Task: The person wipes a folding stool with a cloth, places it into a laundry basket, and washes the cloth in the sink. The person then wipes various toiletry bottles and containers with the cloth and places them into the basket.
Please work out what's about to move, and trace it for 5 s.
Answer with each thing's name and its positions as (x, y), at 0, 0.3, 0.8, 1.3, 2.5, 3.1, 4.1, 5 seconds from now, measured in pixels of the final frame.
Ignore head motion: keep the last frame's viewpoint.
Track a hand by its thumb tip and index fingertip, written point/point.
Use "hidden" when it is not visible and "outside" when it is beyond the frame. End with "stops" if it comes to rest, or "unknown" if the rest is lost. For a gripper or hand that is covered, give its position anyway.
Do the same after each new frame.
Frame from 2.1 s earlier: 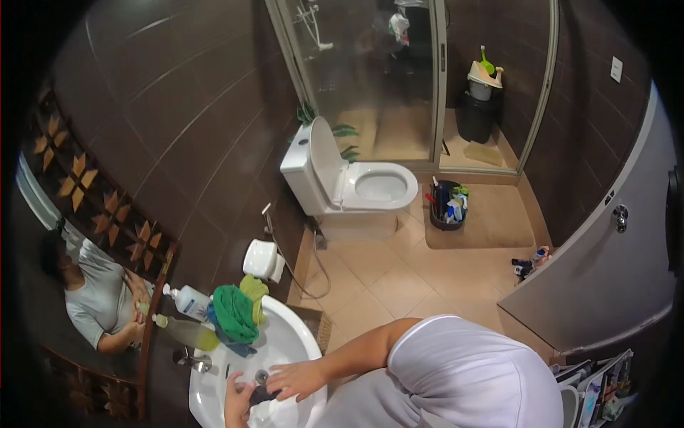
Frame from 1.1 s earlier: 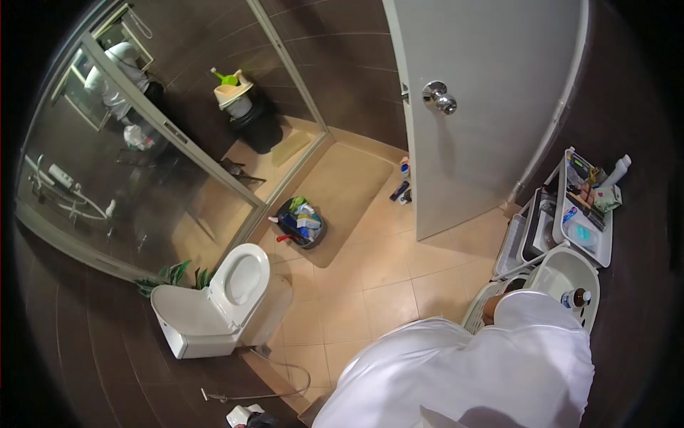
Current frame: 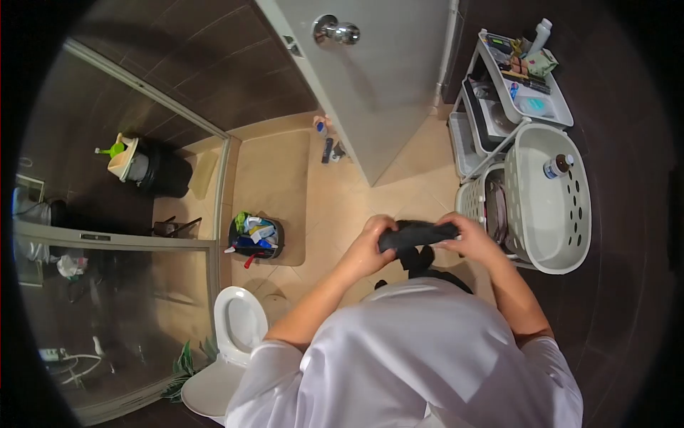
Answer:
dark gray cloth: (417, 234) (489, 206) (489, 176) (361, 176) (409, 139) (596, 198) (568, 162) (599, 169)
brown glass bottle with white cap: (558, 166) (558, 166) (558, 166) (558, 166) (558, 166) (558, 166) (555, 160) (575, 171)
left hand: (391, 245)/(389, 220) (468, 208)/(477, 193) (455, 174)/(465, 156) (361, 190)/(371, 173) (392, 202)/(426, 201) (487, 141)/(497, 137) (554, 106)/(558, 113) (570, 167)/(584, 153)
right hand: (440, 243)/(439, 223) (514, 214)/(513, 207) (515, 176)/(512, 169) (366, 163)/(364, 156) (407, 141)/(418, 128) (589, 176)/(599, 172) (572, 156)/(577, 155) (595, 158)/(611, 156)

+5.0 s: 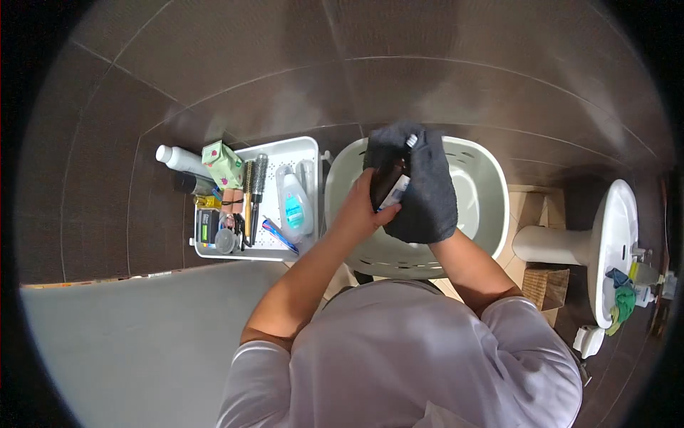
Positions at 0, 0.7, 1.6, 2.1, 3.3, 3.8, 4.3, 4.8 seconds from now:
dark gray cloth: (423, 187) (456, 188) (446, 204) (437, 220) (459, 225) (447, 236) (432, 234) (510, 233)
brown glass bottle with white cap: (393, 180) (418, 177) (382, 149) (394, 175) (414, 196) (415, 214) (405, 223) (379, 179)
left hand: (395, 203)/(369, 161) (415, 202)/(406, 168) (393, 153)/(383, 121) (386, 159)/(375, 134) (390, 181)/(372, 182) (406, 219)/(391, 206) (409, 223)/(393, 219) (383, 171)/(376, 162)
right hand: (399, 181)/(399, 144) (421, 179)/(432, 132) (407, 191)/(413, 174) (397, 209)/(415, 175) (423, 219)/(435, 184) (418, 233)/(422, 202) (401, 230)/(398, 210) (530, 186)/(516, 186)

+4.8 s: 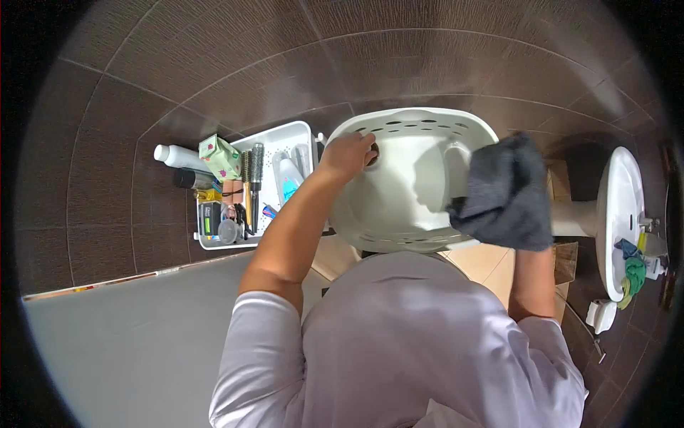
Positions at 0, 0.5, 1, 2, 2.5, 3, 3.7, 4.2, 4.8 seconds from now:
dark gray cloth: (507, 195) (542, 231) (506, 192) (440, 162) (449, 154) (428, 189) (453, 193) (521, 209) (425, 186)
brown glass bottle with white cap: (371, 154) (360, 157) (355, 155) stops
translucent bottle with teal label: (290, 182) (290, 182) (279, 193) (377, 190) (391, 177) (371, 151) (336, 165) (360, 180) (358, 183)
left hand: (375, 146)/(367, 138) (357, 154)/(359, 141) (300, 192)/(280, 186) (402, 160)/(396, 136) (414, 184)/(395, 140) (395, 168)/(369, 132) (341, 156)/(323, 135) (354, 178)/(355, 160) (352, 193)/(352, 166)
right hand: (522, 146)/(507, 146) (573, 193)/(560, 184) (479, 169)/(501, 133) (405, 156)/(406, 138) (416, 148)/(422, 116) (392, 170)/(395, 143) (432, 187)/(424, 170) (499, 196)/(500, 180) (405, 183)/(398, 171)

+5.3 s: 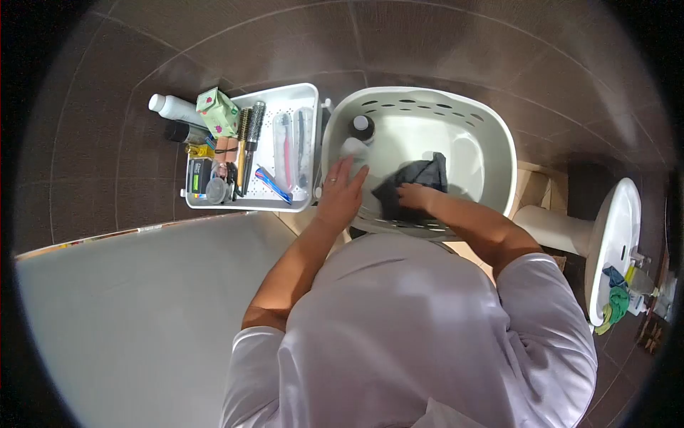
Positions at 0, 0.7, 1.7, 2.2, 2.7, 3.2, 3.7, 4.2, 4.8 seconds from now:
dark gray cloth: (411, 184) (489, 171) (471, 184) (426, 195) (443, 202) (492, 205) (489, 209) (503, 212) (453, 195)
red and blue toothpaste tube: (273, 184) (273, 184) (264, 168) (394, 168) (370, 144) (363, 193) stops
clear case with pink toothbrush: (283, 150) (283, 150) (283, 150) (283, 150) (283, 150) (283, 150) (283, 150) (278, 141) (295, 124)
left hand: (358, 185)/(366, 166) (322, 162)/(325, 148) (255, 165)/(243, 151) (390, 163)/(383, 128) (347, 113)/(344, 93) (358, 176)/(355, 170) (355, 183)/(352, 181) (297, 135)/(295, 129) (302, 133)/(300, 120)
right hand: (402, 205)/(397, 199) (510, 144)/(485, 132) (489, 167)/(468, 130) (396, 184)/(397, 175) (425, 199)/(418, 184) (476, 201)/(468, 175) (467, 200)/(470, 171) (472, 212)/(469, 170) (431, 185)/(426, 144)

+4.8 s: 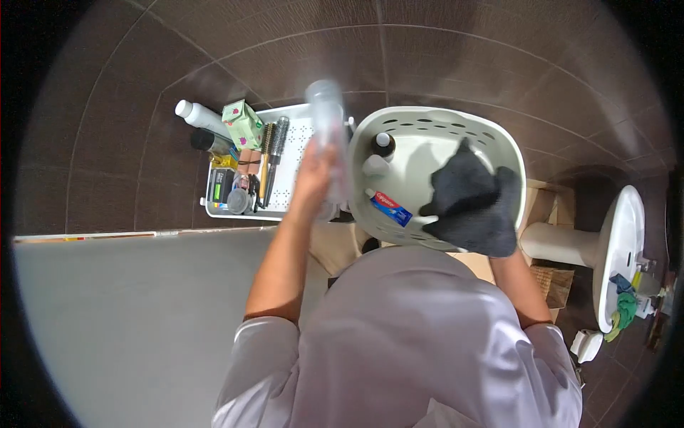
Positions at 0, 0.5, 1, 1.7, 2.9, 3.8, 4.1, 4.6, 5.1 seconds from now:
dark gray cloth: (473, 203) (475, 175) (453, 200) (547, 236) (540, 229) (494, 188) (471, 219) (474, 214) (487, 181)
clear case with pink toothbrush: (328, 137) (445, 206) (449, 133) (424, 172) (410, 156) (417, 173) stops
clear case with dark toothbrush: (327, 164) (327, 164) (327, 164) (327, 164) (327, 164) (389, 170) (434, 197) (467, 163) (463, 167)
left hand: (334, 146)/(330, 135) (447, 186)/(445, 157) (434, 156)/(434, 136) (429, 156)/(418, 121) (413, 169)/(412, 154) (366, 197)/(375, 156) (420, 199)/(448, 165) (453, 190)/(449, 161) (452, 201)/(449, 153)
right hand: (456, 194)/(448, 158) (461, 146)/(455, 132) (436, 168)/(439, 156) (523, 231)/(532, 205) (564, 208)/(528, 195) (480, 191)/(476, 170) (457, 206)/(446, 199) (449, 197)/(463, 171) (459, 164)/(467, 147)

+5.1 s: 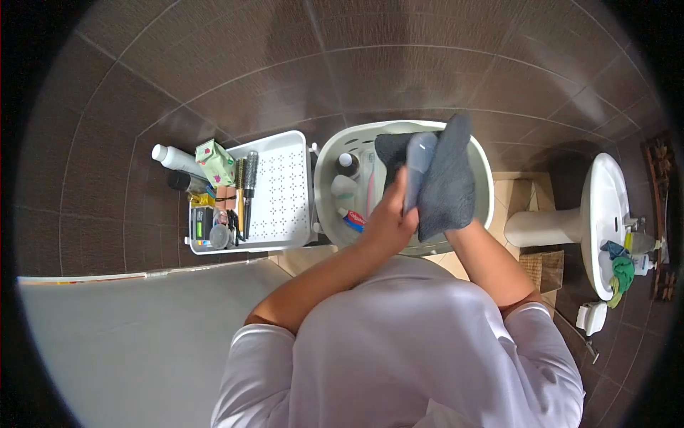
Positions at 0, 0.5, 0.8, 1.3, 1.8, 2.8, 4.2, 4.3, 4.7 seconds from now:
dark gray cloth: (444, 180) (454, 214) (514, 214) (520, 220) (523, 211) (512, 216) (511, 220) stops
red and blue toothpaste tube: (353, 219) (353, 219) (353, 219) (353, 219) (353, 219) (353, 219) (353, 219) (384, 213) (383, 221)
clear case with dark toothbrush: (418, 171) (376, 155) (383, 181) (375, 178) (373, 175) (374, 181) stops
left hand: (413, 205)/(402, 161) (381, 164)/(360, 141) (387, 198)/(383, 172) (380, 185)/(381, 166) (382, 183)/(380, 164) (388, 216)/(392, 207) (369, 215)/(368, 212) (355, 219)/(352, 218) (353, 220)/(352, 220)
right hand: (413, 169)/(420, 152) (435, 211)/(447, 175) (476, 221)/(502, 178) (495, 218)/(500, 195) (512, 207)/(520, 177) (483, 228)/(495, 186) (478, 229)/(496, 184) (478, 229)/(499, 182) (476, 230)/(506, 180)

